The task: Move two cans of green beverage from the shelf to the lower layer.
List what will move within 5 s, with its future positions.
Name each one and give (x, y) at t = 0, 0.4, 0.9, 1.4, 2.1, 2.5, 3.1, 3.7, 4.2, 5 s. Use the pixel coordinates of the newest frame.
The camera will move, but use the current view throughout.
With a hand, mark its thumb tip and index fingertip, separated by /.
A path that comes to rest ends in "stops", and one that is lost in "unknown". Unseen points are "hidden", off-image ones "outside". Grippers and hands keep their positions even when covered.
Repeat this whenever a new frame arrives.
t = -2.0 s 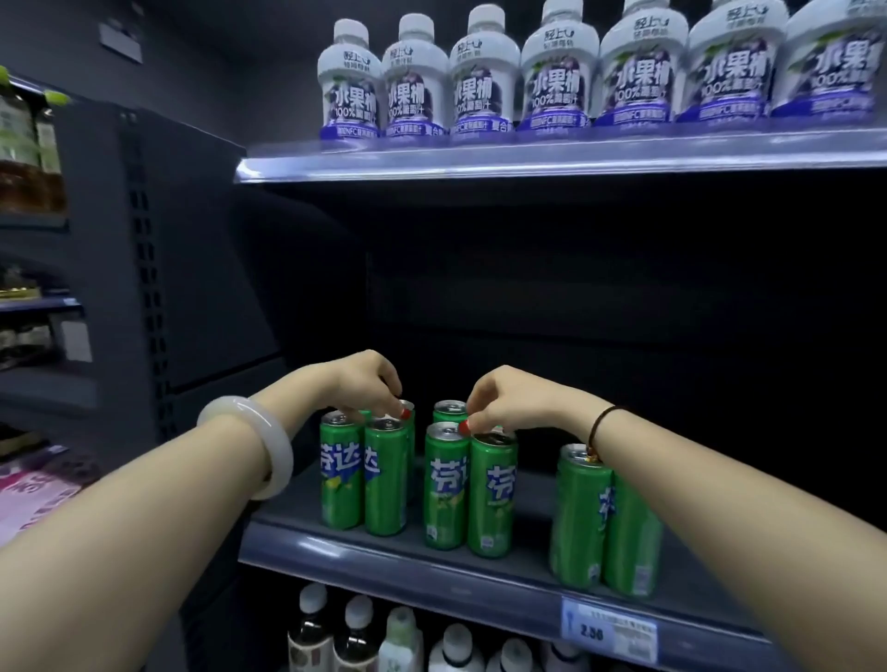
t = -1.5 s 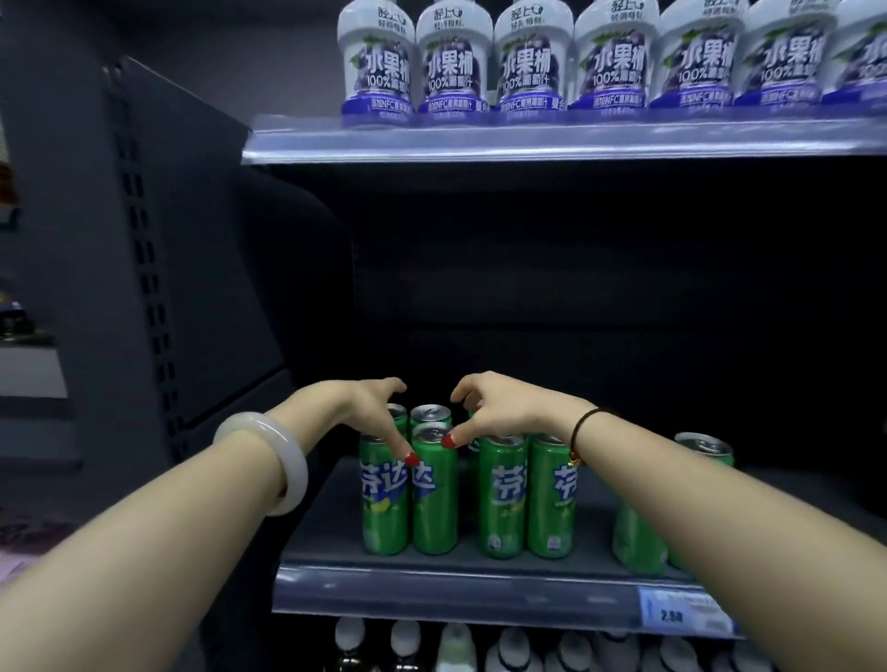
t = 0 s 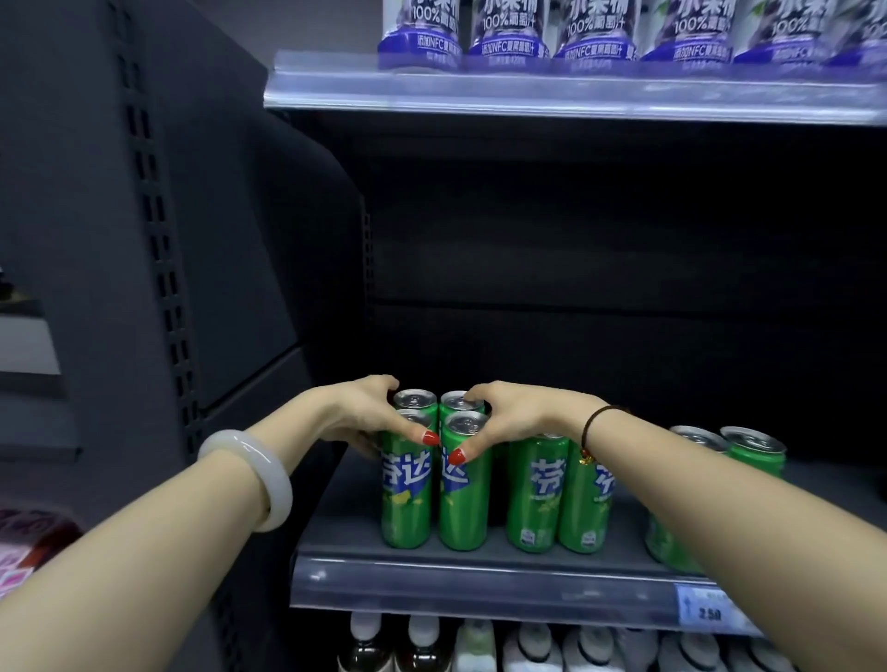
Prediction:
tall green Fanta can: (586, 502) (586, 502) (586, 502) (586, 502) (586, 502) (586, 502) (586, 502) (587, 488) (574, 497) (568, 500)
left hand: (430, 442)/(405, 391) (431, 445)/(417, 415) (441, 391)/(393, 383) (438, 392)/(427, 403) (434, 393)/(427, 408) (494, 365)/(477, 364) (549, 395)/(542, 389) (565, 437)/(556, 426) (551, 442)/(541, 439) (535, 401)/(517, 383)
right hand: (452, 451)/(464, 388) (452, 459)/(459, 395) (446, 436)/(462, 405) (452, 387)/(466, 405) (447, 399)/(460, 411) (513, 364)/(517, 367) (567, 396)/(568, 389) (581, 422)/(575, 421) (574, 436)/(565, 430) (576, 403)/(576, 395)

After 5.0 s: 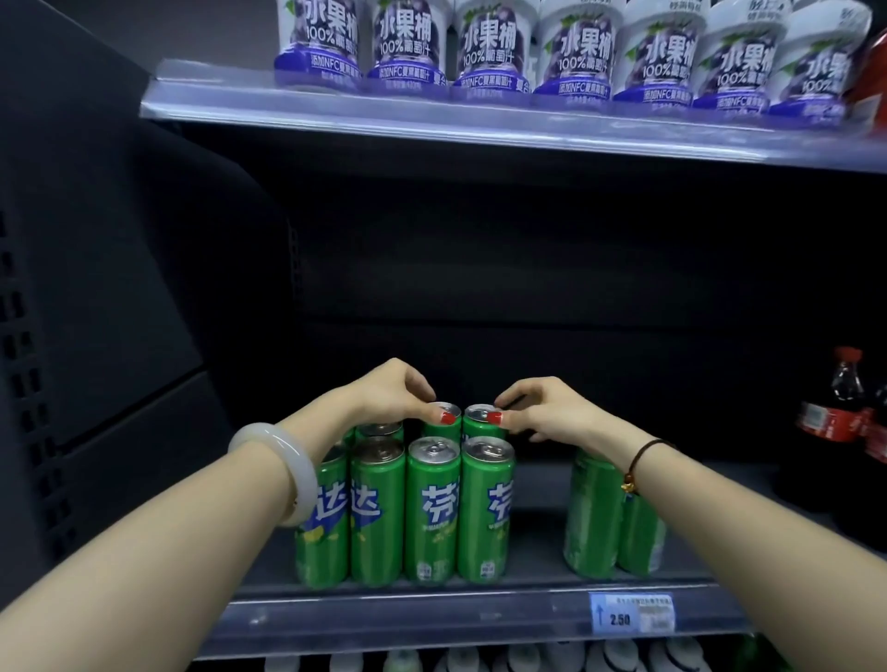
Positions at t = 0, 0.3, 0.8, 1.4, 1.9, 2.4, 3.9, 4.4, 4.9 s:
tall green Fanta can: (442, 420) (442, 420) (442, 418) (427, 423) (430, 429) (431, 430) (357, 420) stops
tall green Fanta can: (595, 515) (595, 515) (595, 515) (595, 515) (595, 515) (595, 515) (602, 506) (542, 508) (544, 511)
tall green Fanta can: (643, 531) (643, 531) (643, 531) (643, 531) (643, 531) (643, 531) (653, 501) (591, 505) (589, 510)
left hand: (451, 416)/(437, 398) (447, 408)/(433, 384) (448, 423)/(443, 407) (434, 412)/(431, 415) (438, 410)/(439, 417) (443, 413)/(436, 402) (618, 470)/(601, 445) (554, 470)/(547, 444) (561, 469)/(552, 449)
right hand: (490, 417)/(493, 408) (485, 408)/(493, 393) (473, 410)/(475, 413) (462, 421)/(461, 425) (468, 418)/(466, 426) (462, 416)/(469, 412) (655, 473)/(634, 441) (595, 476)/(576, 441) (598, 476)/(577, 446)

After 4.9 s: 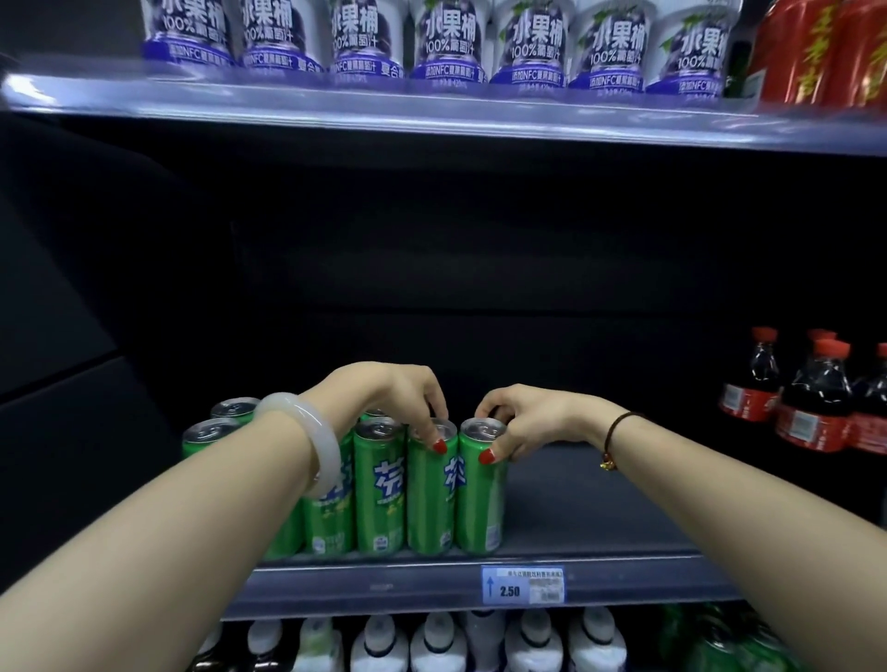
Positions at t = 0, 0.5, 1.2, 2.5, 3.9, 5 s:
left hand: (446, 448)/(449, 429) (444, 446)/(450, 427) (480, 424)/(481, 395) outside outside outside
right hand: (484, 455)/(475, 426) (483, 452)/(474, 428) (503, 462)/(516, 416) outside outside outside

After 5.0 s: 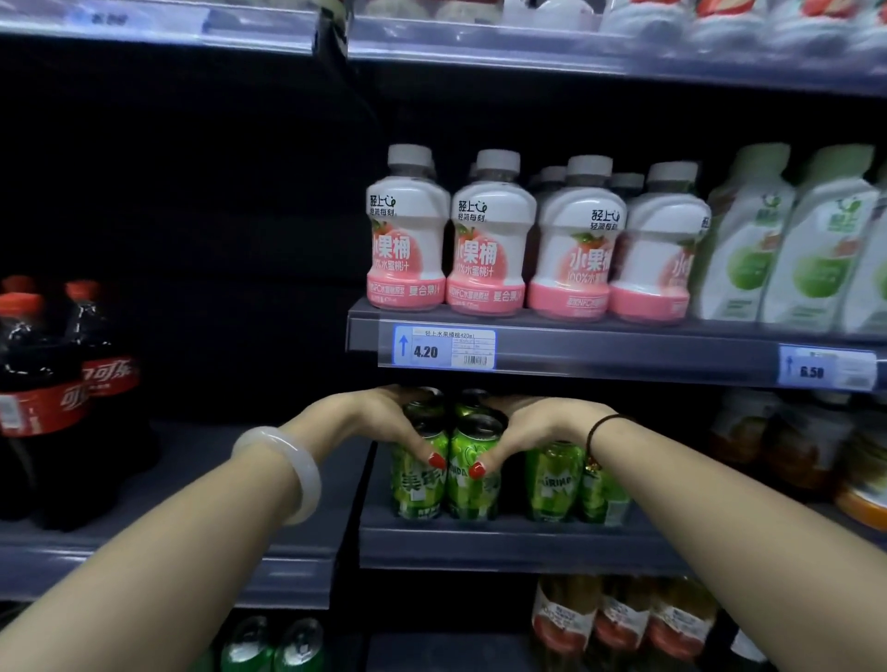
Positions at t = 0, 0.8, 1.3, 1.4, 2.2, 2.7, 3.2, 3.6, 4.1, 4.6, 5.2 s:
lime green Mirinda can: (554, 481) (554, 481) (554, 481) (554, 481) (550, 473) (546, 472) (533, 474) (527, 472) (531, 468) stops
lime green Mirinda can: (606, 495) (606, 495) (606, 495) (606, 495) (607, 476) (602, 474) (588, 475) (582, 474) (586, 471) stops
left hand: (438, 454)/(422, 399) (432, 455)/(430, 399) (433, 455)/(426, 398) (438, 453)/(433, 395) (562, 462)/(539, 401) (568, 460)/(534, 403) (549, 460)/(521, 407) (542, 460)/(515, 404) (545, 464)/(518, 405) (530, 529)/(511, 484) outside
right hand: (467, 465)/(493, 439) (476, 451)/(495, 435) (475, 452)/(485, 401) (484, 457)/(491, 402) (624, 477)/(611, 408) (613, 475)/(605, 415) (599, 481)/(592, 420) (592, 477)/(585, 422) (588, 480)/(611, 413) (602, 573)/(605, 541) outside

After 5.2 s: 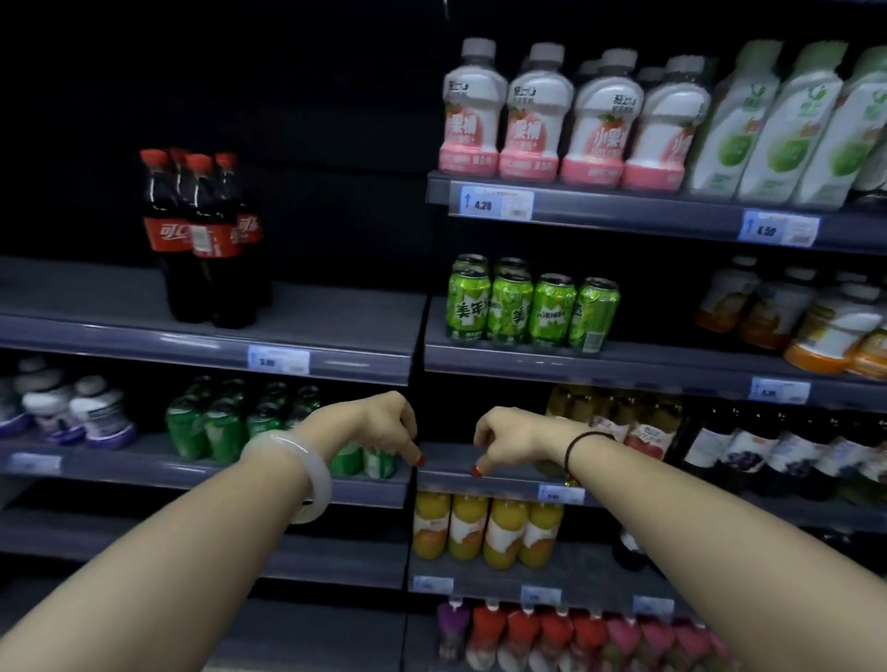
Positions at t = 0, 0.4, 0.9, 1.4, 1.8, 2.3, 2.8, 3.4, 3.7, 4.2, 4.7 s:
green Sprite can: hidden hidden hidden (265, 438) (265, 438) (260, 436) (250, 437) (244, 439) (247, 437) (242, 442) (242, 442)
green Sprite can: hidden (307, 442) (307, 442) (307, 442) (307, 442) (303, 441) (291, 441) (282, 442) stops
left hand: (422, 461)/(413, 441) (260, 462)/(259, 448) (228, 457)/(229, 441) (231, 436)/(234, 420) (235, 426)/(244, 398) (261, 429)/(263, 406) (252, 427)/(256, 409) (264, 436)/(278, 402) (260, 437)/(274, 400) (270, 433)/(283, 407) (327, 434)/(336, 409)
right hand: (471, 469)/(479, 451) (323, 467)/(346, 442) (305, 464)/(331, 437) (275, 444)/(301, 419) (261, 435)/(295, 407) (275, 436)/(306, 414) (289, 435)/(297, 426) (254, 427)/(303, 410) (271, 446)/(308, 413) (280, 431)/(304, 397) (341, 441)/(371, 403)

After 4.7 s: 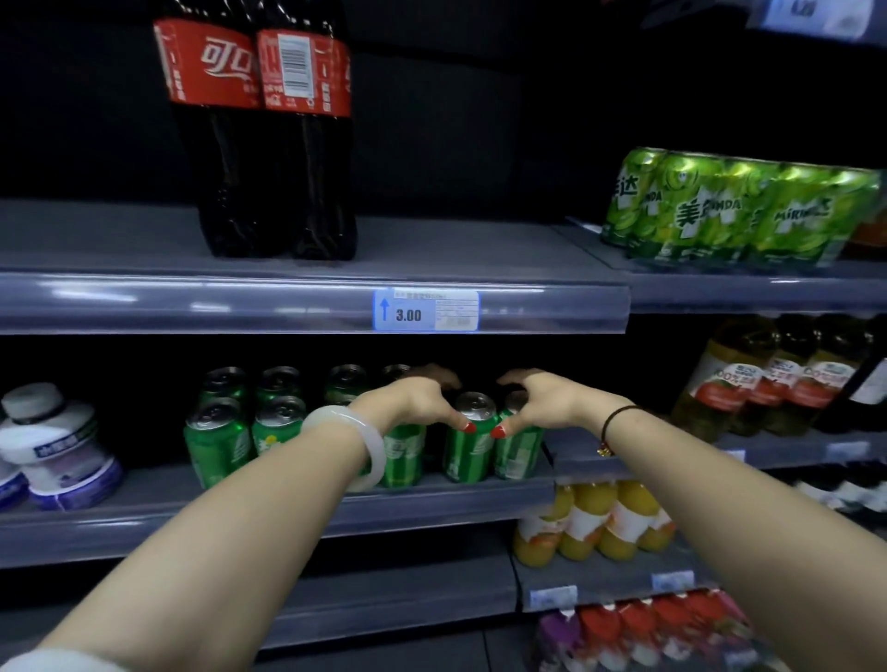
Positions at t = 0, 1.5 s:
green Sprite can: (470, 438) (451, 440)
green Sprite can: (518, 438) (498, 436)
left hand: (472, 425)/(458, 390) (411, 443)/(397, 419)
right hand: (492, 432)/(502, 375) (513, 449)/(532, 436)

